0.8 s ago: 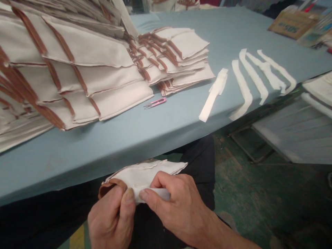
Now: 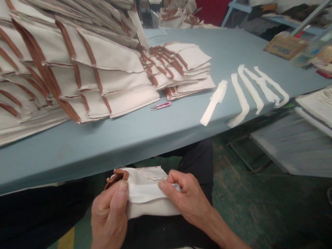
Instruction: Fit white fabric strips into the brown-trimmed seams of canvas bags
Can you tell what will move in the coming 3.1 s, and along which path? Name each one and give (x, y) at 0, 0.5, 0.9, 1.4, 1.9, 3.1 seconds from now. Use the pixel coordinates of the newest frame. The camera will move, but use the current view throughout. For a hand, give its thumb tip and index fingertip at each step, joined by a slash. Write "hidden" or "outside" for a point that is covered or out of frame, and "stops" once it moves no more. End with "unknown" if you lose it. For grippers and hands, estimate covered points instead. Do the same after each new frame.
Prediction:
brown-trimmed canvas bag: (144, 194) (153, 191) (145, 189) (146, 190) (145, 194) (144, 200)
white fabric strip: (146, 192) (154, 185) (146, 184) (147, 186) (145, 192) hidden
left hand: (125, 183)/(134, 200) (136, 178)/(139, 203) (138, 177)/(141, 202) (145, 180)/(142, 201) (150, 191)/(145, 199) (141, 200)/(145, 206)
right hand: (159, 181)/(172, 195) (171, 183)/(175, 184) (148, 189)/(150, 190) (145, 195)/(154, 196) (141, 200)/(152, 197) (144, 195)/(155, 205)

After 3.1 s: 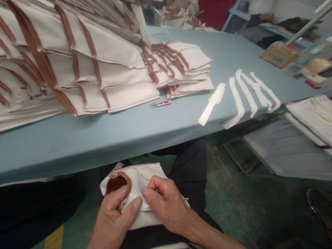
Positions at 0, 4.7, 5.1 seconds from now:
brown-trimmed canvas bag: (141, 196) (153, 129) (164, 137)
left hand: (139, 196)/(142, 202) (120, 116)/(127, 121) (140, 106)/(137, 126)
right hand: (142, 191)/(152, 201) (154, 107)/(167, 105) (151, 110)/(164, 112)

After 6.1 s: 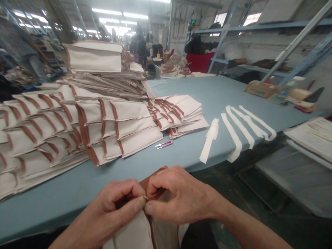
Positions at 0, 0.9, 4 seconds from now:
brown-trimmed canvas bag: (148, 230) (154, 232) (176, 196)
left hand: (144, 195)/(132, 215) (149, 198)/(150, 210) (183, 175)/(183, 184)
right hand: (146, 209)/(155, 207) (156, 199)/(165, 202) (209, 153)/(206, 156)

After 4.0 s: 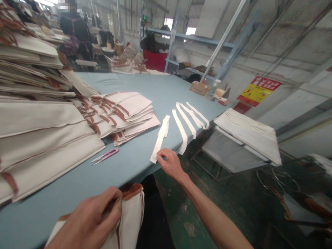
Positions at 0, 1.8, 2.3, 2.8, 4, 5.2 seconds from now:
brown-trimmed canvas bag: (122, 223) (117, 193) (117, 193) (117, 193) (126, 225) outside
white fabric strip: (160, 140) (165, 120) (167, 114) (169, 107) (99, 193) outside
left hand: (121, 199)/(122, 209) (146, 172)/(153, 161) (146, 174)/(152, 162) (145, 175)/(151, 162) (126, 173)/(131, 157) (64, 229)/(85, 213)
right hand: (159, 156)/(156, 159) (172, 99)/(171, 101) unknown

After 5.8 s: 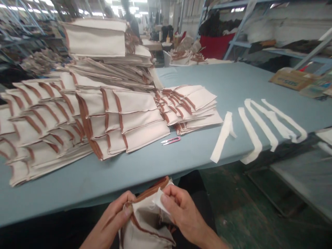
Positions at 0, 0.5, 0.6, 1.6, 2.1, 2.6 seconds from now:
brown-trimmed canvas bag: (145, 221) (150, 210) (153, 206) (134, 213) (138, 218) (151, 221)
white fabric strip: (160, 201) (161, 215) (165, 212) (186, 174) (151, 164) (173, 172)
left hand: (135, 203)/(132, 216) (156, 176)/(151, 188) (156, 174)/(152, 184) (123, 188)/(112, 205) (138, 187)/(130, 197) (151, 171)/(149, 193)
right hand: (161, 194)/(165, 206) (158, 211)/(163, 216) (164, 210)/(169, 215) (187, 168)/(185, 172) (156, 169)/(148, 172) (171, 171)/(182, 182)

